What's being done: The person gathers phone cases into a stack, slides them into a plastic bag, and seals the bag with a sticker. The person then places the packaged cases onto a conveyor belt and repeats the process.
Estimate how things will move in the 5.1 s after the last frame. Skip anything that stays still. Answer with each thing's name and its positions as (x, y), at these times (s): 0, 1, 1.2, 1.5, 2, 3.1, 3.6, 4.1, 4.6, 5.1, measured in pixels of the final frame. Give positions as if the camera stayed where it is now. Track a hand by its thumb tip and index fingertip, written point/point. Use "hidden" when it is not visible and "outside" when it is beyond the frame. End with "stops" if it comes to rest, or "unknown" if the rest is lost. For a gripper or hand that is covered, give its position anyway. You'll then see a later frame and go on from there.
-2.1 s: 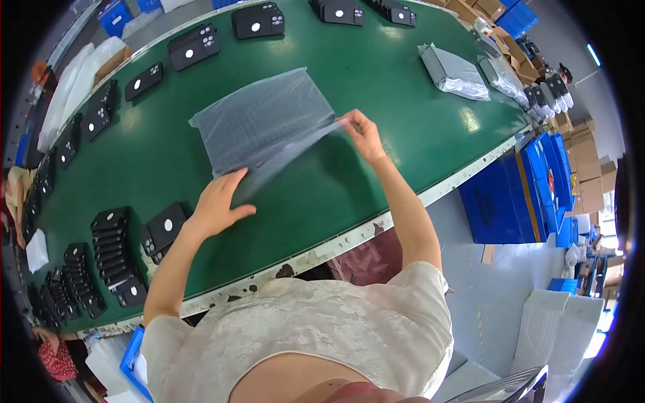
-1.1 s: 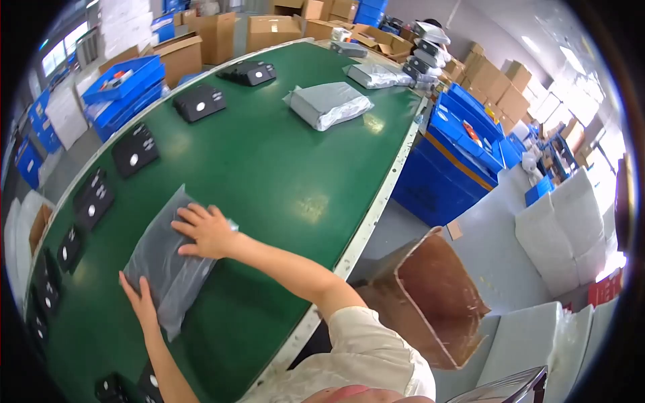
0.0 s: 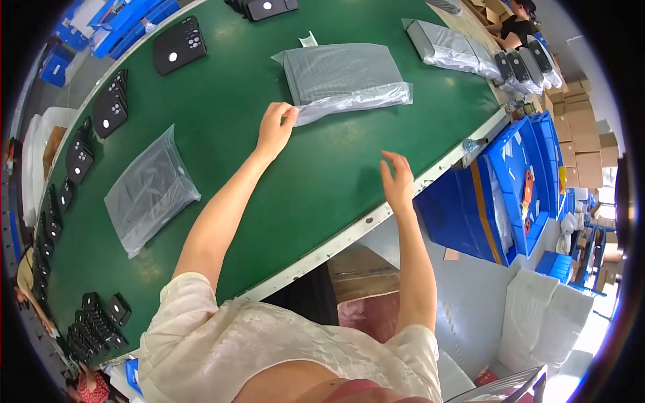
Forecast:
white sticker sheet: (308, 40) (324, 20) (331, 43) (361, 81) (358, 137) (372, 141) (336, 126) (207, 194) (173, 248) (192, 307)
left hand: (300, 111)/(293, 113) (318, 84)/(307, 74) (322, 57)/(314, 57) (347, 92)/(340, 85) (344, 139)/(337, 136) (369, 118)/(363, 130) (331, 104)/(330, 110) (189, 191)/(192, 183) (154, 249)/(157, 242) (117, 234)/(107, 232)
right hand: (383, 162)/(385, 153) (327, 28)/(323, 21) (345, 65)/(340, 54) (379, 90)/(374, 77) (367, 129)/(363, 110) (392, 127)/(393, 123) (371, 94)/(371, 97) (203, 194)/(199, 179) (158, 246)/(151, 244) (175, 218)/(177, 219)

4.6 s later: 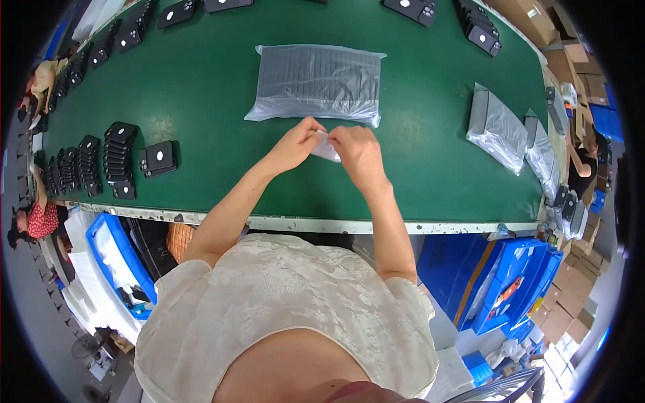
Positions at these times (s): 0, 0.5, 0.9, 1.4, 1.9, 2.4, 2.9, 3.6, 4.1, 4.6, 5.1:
plastic bag packed with phone cases: (319, 85) (319, 85) (324, 73) (408, 86) (429, 92) (447, 97) stops
white sticker sheet: (326, 146) (266, 198) (266, 198) (266, 198) (252, 175) (213, 164) (287, 146) (354, 126) stops
translucent plastic bag: hidden hidden hidden (108, 260) (108, 260) (95, 261) (111, 198) (258, 113) stops
thick stack of black phone cases: outside outside outside outside outside outside outside outside outside (273, 28) (283, 7)
left hand: (317, 135)/(321, 132) (256, 89)/(241, 77) (279, 86)/(268, 78) (161, 200)/(158, 193) (120, 256)/(119, 256) (92, 272)/(94, 271) (92, 199)/(94, 191) outside/(254, 3) outside (266, 19)/(249, 20) (266, 17)/(250, 7)
right hand: (334, 139)/(333, 134) (326, 121)/(325, 121) (343, 114)/(346, 119) (358, 113)/(359, 105) (234, 189)/(233, 165) (210, 181)/(190, 162) (278, 169)/(270, 154) (360, 24)/(361, 20) outside (282, 23)/(299, 10) (274, 18)/(300, 1)

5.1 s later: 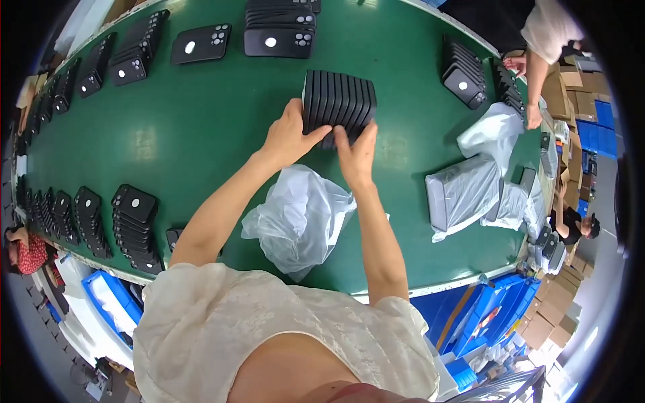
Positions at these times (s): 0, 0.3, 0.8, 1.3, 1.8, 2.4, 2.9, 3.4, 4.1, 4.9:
translucent plastic bag: (299, 220) (299, 220) (300, 210) (289, 207) (320, 184) (288, 216) (292, 212) (322, 205) stops
thick stack of black phone cases: (339, 104) (329, 115) (392, 207) (297, 259) (319, 201) (324, 188) (326, 181) (347, 183) stops
thick stack of black phone cases: (280, 28) (280, 28) (280, 28) (280, 28) (280, 28) (280, 28) (280, 28) (280, 28) (259, 91) (229, 135)
left hand: (327, 128)/(300, 97) (330, 110)/(304, 118) (320, 265)/(318, 256) (302, 261)/(298, 249) (250, 203)/(250, 202) (256, 247)/(256, 239) (264, 217)/(253, 193) (266, 75)/(270, 81) (230, 71)/(224, 73) (203, 154)/(185, 124)
right hand: (335, 129)/(366, 109) (308, 143)/(354, 105) (391, 237)/(422, 197) (303, 281)/(308, 251) (293, 205)/(343, 178) (299, 213)/(339, 185) (305, 205)/(342, 183) (288, 155)/(288, 134) (259, 81)/(287, 80) (215, 150)/(245, 128)

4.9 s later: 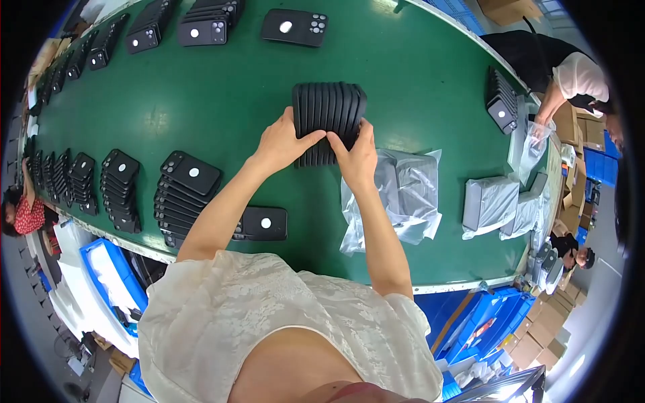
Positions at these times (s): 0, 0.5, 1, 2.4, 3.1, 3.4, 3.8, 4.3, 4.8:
translucent plastic bag: (393, 198) (393, 198) (393, 198) (379, 207) (392, 195) (385, 189) (401, 171) (397, 167) (397, 167)
thick stack of black phone cases: (328, 121) (318, 133) (307, 142) (366, 206) (370, 188) (362, 180) hidden hidden hidden
small stack of black phone cases: (260, 224) (260, 224) (260, 224) (260, 224) (260, 224) (260, 224) (260, 224) (253, 224) (299, 141)
left hand: (321, 132)/(298, 99) (291, 156)/(284, 126) (281, 166)/(284, 152) (347, 260)/(343, 257) (345, 172)/(346, 182) (338, 178)/(341, 179) (350, 174)/(344, 166) (240, 244)/(235, 236) (258, 72)/(256, 45)
right hand: (333, 131)/(360, 119) (370, 133)/(355, 127) (287, 178)/(328, 139) (350, 220)/(390, 197) (360, 206)/(404, 194) (374, 205)/(404, 208) (363, 194)/(395, 187) (266, 246)/(253, 218) (311, 160)/(315, 152)

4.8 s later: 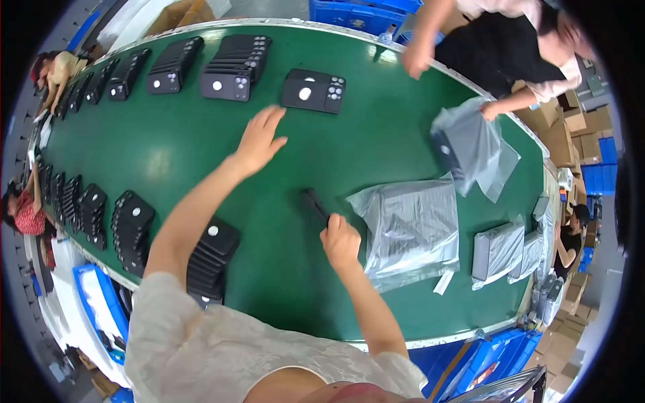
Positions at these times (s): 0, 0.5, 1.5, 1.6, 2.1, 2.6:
small stack of black phone cases: (317, 209) (318, 208) (313, 270) (317, 285) (388, 316) (389, 282)
a few black phone cases: (313, 93) (317, 103) (306, 266) (313, 281) (386, 312) (383, 280)
left hand: (282, 139)/(281, 111) (314, 108)/(308, 90) (297, 279)/(305, 261) (301, 291)/(312, 282) (366, 283)/(370, 267) (370, 262)/(369, 258)
right hand: (329, 228)/(334, 221) (326, 228)/(333, 218) (337, 290)/(330, 263) (314, 303)/(330, 278) (383, 323)/(402, 317) (384, 295)/(403, 286)

